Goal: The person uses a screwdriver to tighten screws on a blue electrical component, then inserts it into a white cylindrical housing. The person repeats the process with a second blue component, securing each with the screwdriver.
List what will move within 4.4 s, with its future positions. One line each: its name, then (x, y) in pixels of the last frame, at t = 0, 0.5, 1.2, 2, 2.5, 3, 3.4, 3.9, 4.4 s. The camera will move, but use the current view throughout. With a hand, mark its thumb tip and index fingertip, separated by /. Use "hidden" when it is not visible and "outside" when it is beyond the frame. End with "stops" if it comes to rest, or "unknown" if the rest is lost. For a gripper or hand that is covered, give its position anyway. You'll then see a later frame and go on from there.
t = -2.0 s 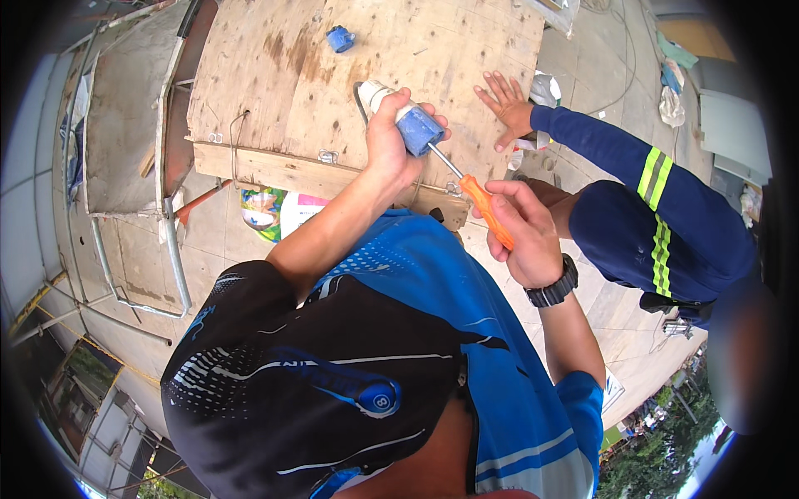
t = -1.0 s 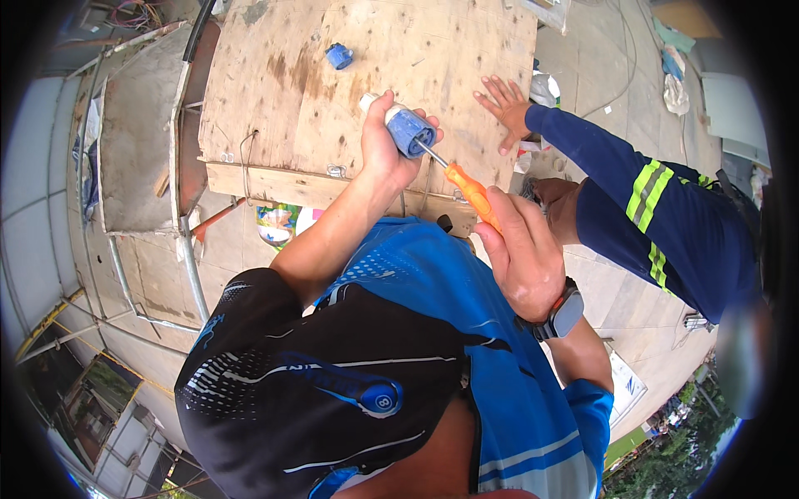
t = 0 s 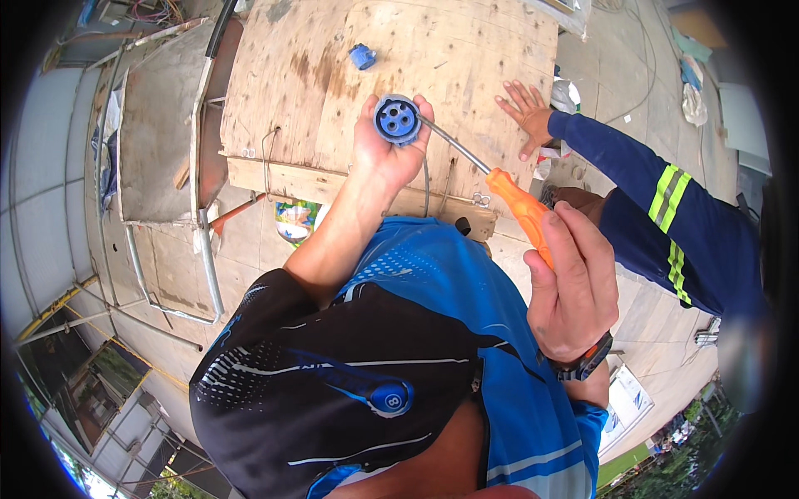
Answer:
orange-handled screwdriver: (503, 185) (498, 179) (503, 205) (490, 196) (492, 187) (488, 195) (486, 194) (490, 191) (490, 186)
blue and white cabled socket connector: (396, 119) (406, 123) (427, 144) (421, 139) (424, 131) stops
left hand: (371, 98)/(400, 95) (367, 98)/(409, 102) (426, 112)/(428, 118) (418, 108)/(422, 112) stops
right hand: (530, 251)/(546, 213) (528, 243)/(533, 208) (515, 235)/(514, 212) (507, 217)/(501, 189) (506, 213)/(503, 183) (505, 223)/(496, 189) (503, 215)/(498, 196) (507, 211)/(502, 199) (508, 214)/(510, 184)

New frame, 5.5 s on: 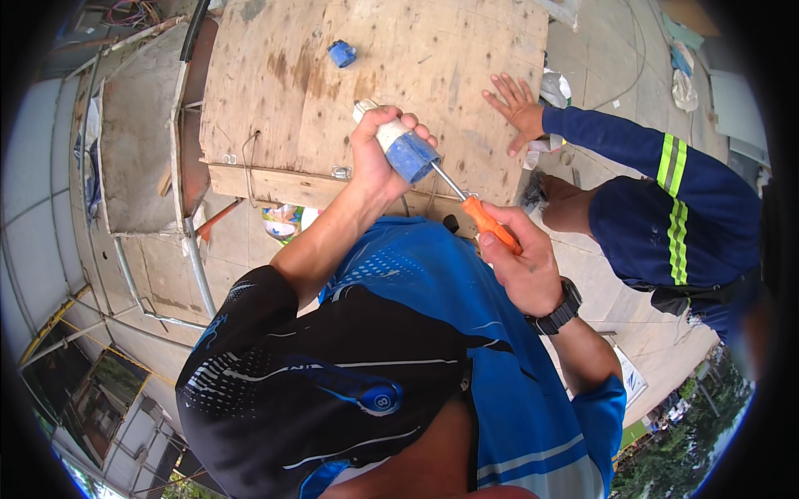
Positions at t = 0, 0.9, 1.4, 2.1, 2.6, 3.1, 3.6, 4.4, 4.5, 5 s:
orange-handled screwdriver: (474, 208) (470, 210) (532, 258) (550, 324) (530, 340) (408, 370) (400, 370) (495, 376) (504, 375) (539, 374)
blue and white cabled socket connector: (397, 141) (399, 138) (478, 221) (517, 321) (513, 338) (384, 370) (277, 276) (277, 276) (277, 276) hidden
left hand: (391, 108)/(398, 114) (382, 103)/(396, 110) (470, 183)/(476, 192) (497, 315)/(491, 309) (358, 347)/(355, 345) (346, 373)/(346, 369) (345, 386)/(346, 384) (504, 372)/(503, 365) (516, 383)/(517, 374) (468, 319)/(462, 316)
right hand: (483, 238)/(479, 208) (488, 237)/(472, 222) (502, 260)/(515, 255) (526, 333)/(537, 323) (519, 335)/(522, 337) (403, 380)/(405, 366) (407, 382)/(410, 370) (458, 403)/(457, 404) (453, 400)/(453, 401) (537, 373)/(536, 374)

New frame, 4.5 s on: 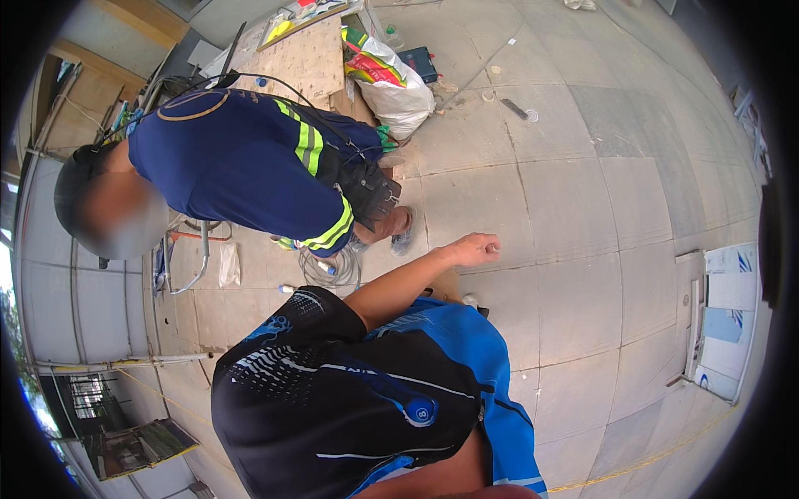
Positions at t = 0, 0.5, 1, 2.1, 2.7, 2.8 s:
orange-handled screwdriver: (500, 281) (578, 283) (548, 154) hidden (555, 19) (557, 22)
left hand: (493, 253)/(492, 246) (420, 229)/(417, 234) (434, 223)/(435, 226) (441, 104)/(438, 110) outside outside
right hand: (488, 392)/(490, 395) (572, 279)/(577, 288) (549, 155)/(553, 153) (550, 107)/(554, 108) (549, 22)/(553, 24) (551, 24)/(554, 25)

